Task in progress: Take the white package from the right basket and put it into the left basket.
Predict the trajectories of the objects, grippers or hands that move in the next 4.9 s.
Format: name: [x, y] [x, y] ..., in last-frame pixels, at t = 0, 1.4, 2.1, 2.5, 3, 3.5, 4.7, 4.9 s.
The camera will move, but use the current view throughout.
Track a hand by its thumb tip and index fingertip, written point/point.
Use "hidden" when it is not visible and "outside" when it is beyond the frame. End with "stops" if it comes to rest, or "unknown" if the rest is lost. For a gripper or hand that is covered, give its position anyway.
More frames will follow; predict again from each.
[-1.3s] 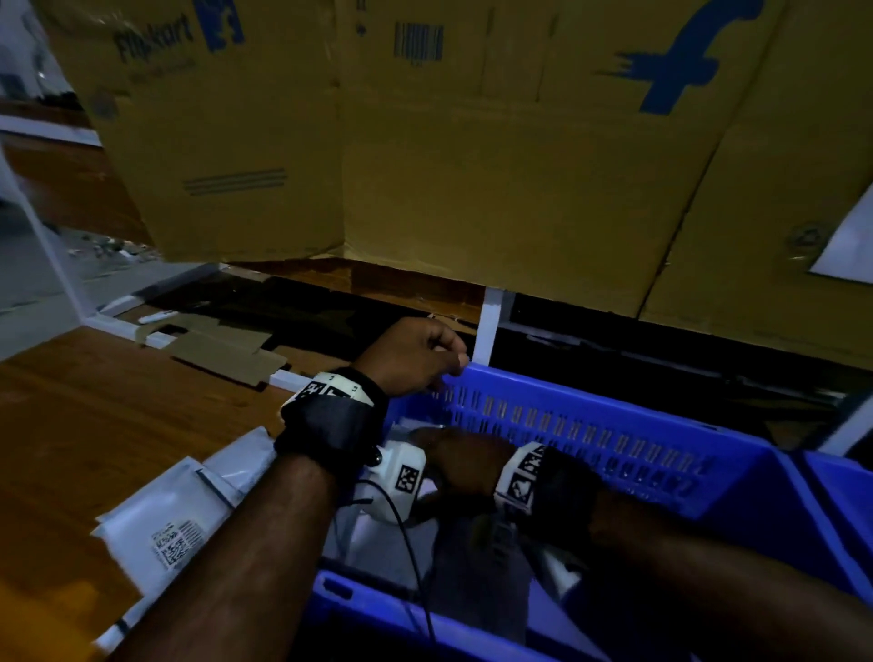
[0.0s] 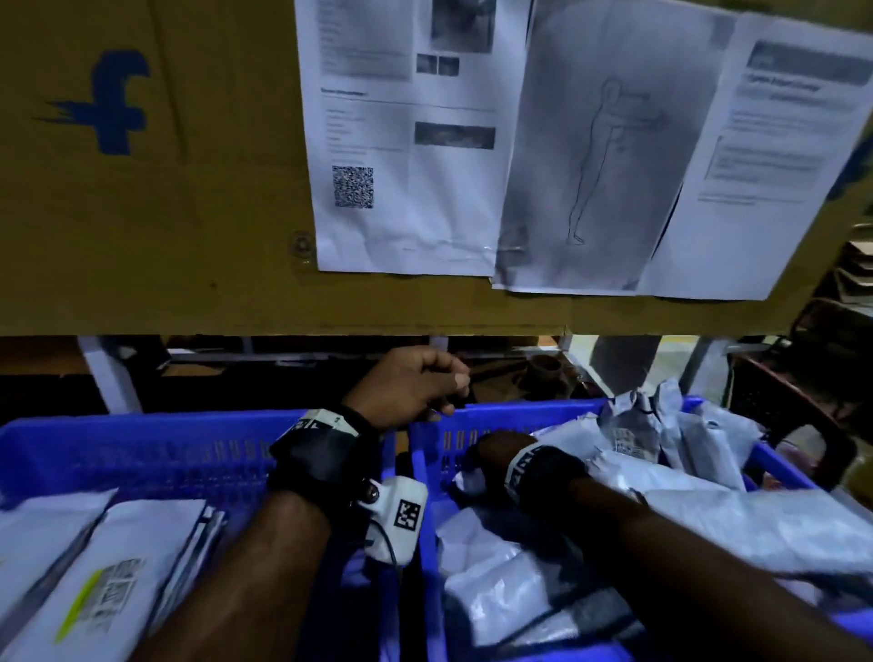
white package with barcode label: hidden [459, 380] [453, 382] [451, 382] [388, 326] [404, 331] [188, 398] [116, 460]
left hand: [462, 379]/[464, 377] [463, 413]/[460, 364] [438, 424]/[437, 369] [438, 422]/[438, 372] [412, 354]/[405, 326] [353, 331]/[349, 301] [46, 467]/[25, 476] outside
right hand: [460, 484]/[470, 473] [475, 317]/[486, 296] [479, 336]/[474, 329] [482, 331]/[469, 326] [447, 385]/[438, 350] [470, 358]/[473, 340] [265, 313]/[267, 319] [191, 411]/[176, 403]

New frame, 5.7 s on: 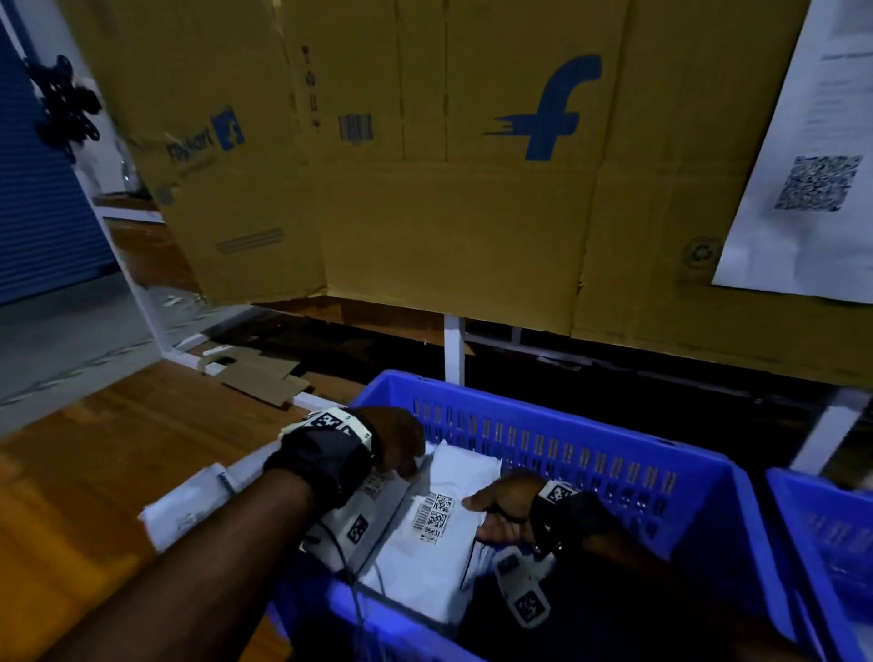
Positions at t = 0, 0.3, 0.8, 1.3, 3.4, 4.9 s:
white package with barcode label: [434, 530] [437, 534] [432, 538] [455, 499] stops
left hand: [414, 469]/[410, 460] [428, 488]/[430, 474] [402, 471]/[387, 476] [407, 470]/[394, 471] outside [859, 362]/[813, 331]
right hand: [466, 512]/[470, 515] [452, 506]/[497, 469] [398, 565]/[411, 480] [402, 534]/[419, 468] outside outside

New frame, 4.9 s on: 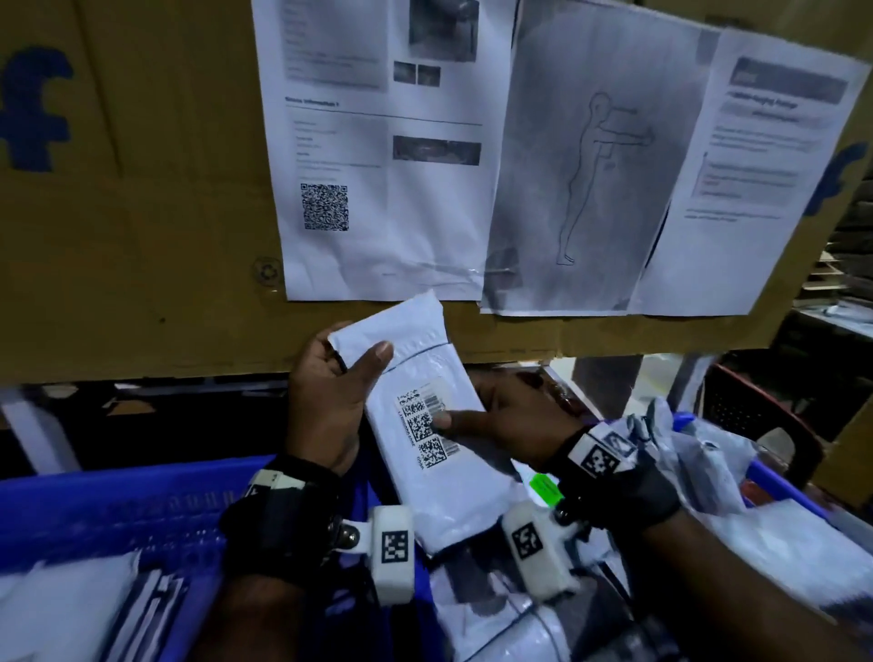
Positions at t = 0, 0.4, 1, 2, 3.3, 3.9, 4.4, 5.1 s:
white package with folded flap: [426, 423] [403, 374] [448, 368] [404, 361] [409, 354] [423, 360] [413, 366] [142, 625]
left hand: [390, 350]/[370, 330] [385, 365]/[396, 344] [403, 411]/[411, 381] [388, 383]/[381, 350] [328, 374]/[329, 335] [331, 386]/[329, 353] [325, 378]/[313, 359] [121, 457]/[134, 453]
right hand: [435, 418]/[426, 407] [433, 356]/[407, 358] [469, 377]/[458, 363] [444, 417]/[429, 389] [483, 360]/[475, 352] [488, 345]/[474, 343] [480, 349]/[469, 350] [239, 457]/[243, 464]

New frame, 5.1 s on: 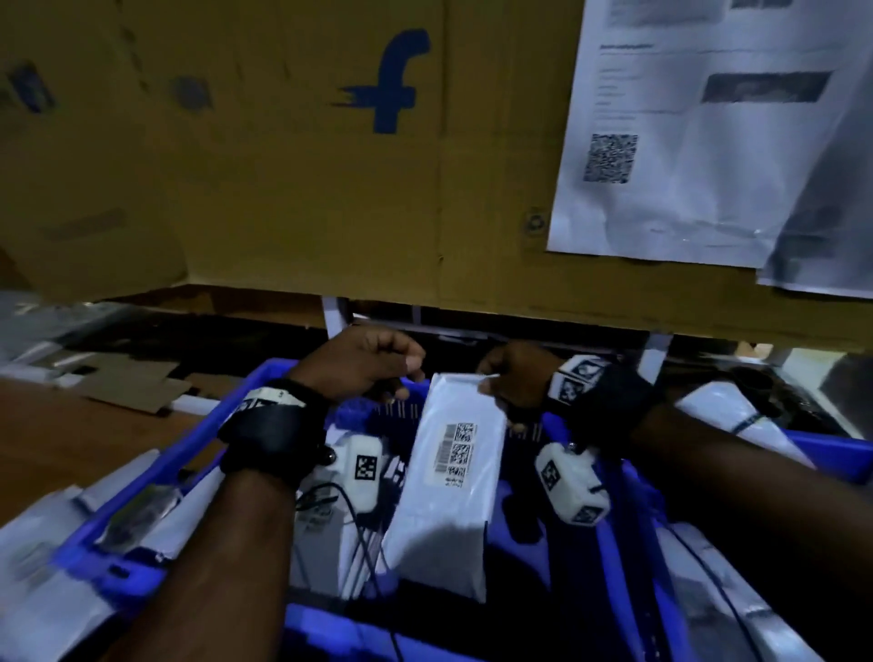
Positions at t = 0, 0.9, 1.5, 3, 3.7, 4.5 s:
white package with folded flap: [447, 480] [415, 533] [433, 528] [433, 528] hidden hidden
white package with green sticker: [739, 426] [739, 426] [739, 426] [788, 430] [629, 401] [695, 405]
left hand: [413, 360]/[421, 359] [395, 352]/[400, 358] [405, 368]/[408, 374] [715, 390]/[717, 368] [572, 334]/[554, 327] [685, 389]/[680, 347]
right hand: [479, 382]/[482, 388] [444, 498]/[458, 473] [426, 508]/[433, 486] [785, 418]/[774, 405] [707, 358]/[691, 349] [713, 357]/[689, 326]

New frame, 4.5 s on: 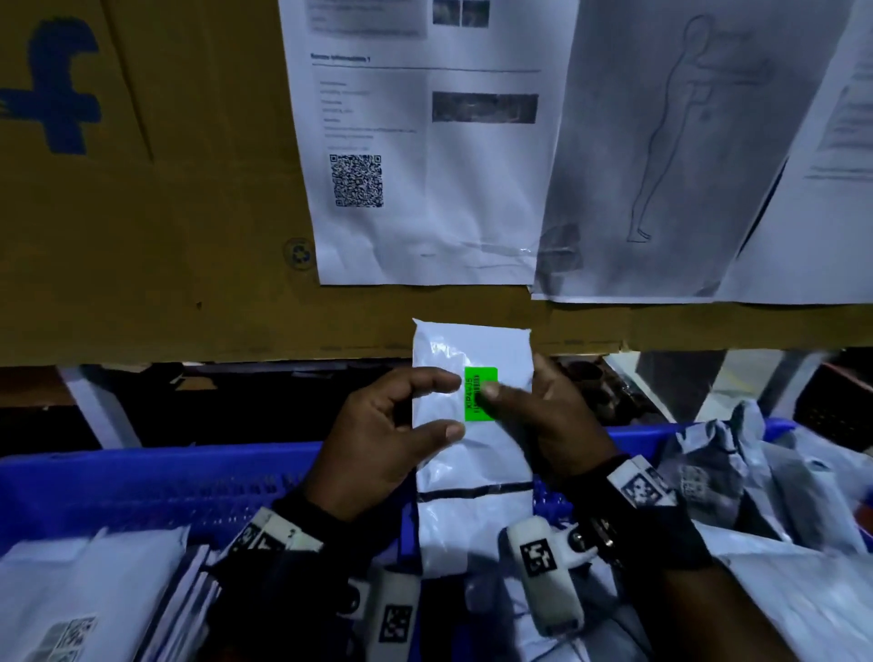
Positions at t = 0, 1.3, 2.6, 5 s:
white package with green sticker: [472, 444] [478, 430] [402, 441] [173, 654]
left hand: [463, 427]/[454, 380] [428, 477]/[442, 445] [389, 418]/[391, 354] [238, 520]/[244, 528]
right hand: [480, 389]/[474, 351] [525, 346]/[503, 334] [464, 389]/[466, 377] [256, 500]/[272, 481]

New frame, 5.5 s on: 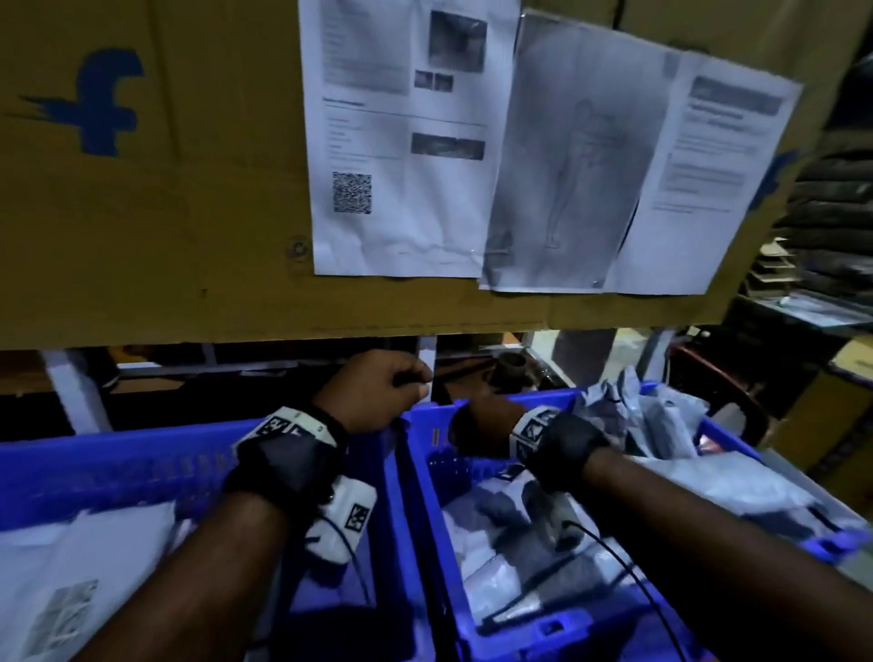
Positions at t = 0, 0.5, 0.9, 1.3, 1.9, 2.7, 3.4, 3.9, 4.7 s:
white package with yellow-striped label: hidden [469, 534] [485, 432] [438, 373] [380, 347] [389, 377] [372, 365] [369, 356] [369, 331]
left hand: [422, 391]/[431, 383] [441, 394]/[450, 389] [463, 403]/[441, 362] [420, 378]/[427, 363] [410, 365]/[416, 354] [359, 339]/[376, 338] [345, 330]/[365, 325] [341, 330]/[364, 321] [292, 319]/[290, 295]
right hand: [454, 425]/[459, 425] [471, 515]/[476, 506] [485, 380]/[484, 379] [446, 396]/[445, 374] [423, 414]/[421, 391] [419, 381]/[423, 378] [404, 368]/[399, 364] [407, 362]/[391, 353] [442, 330]/[441, 316]

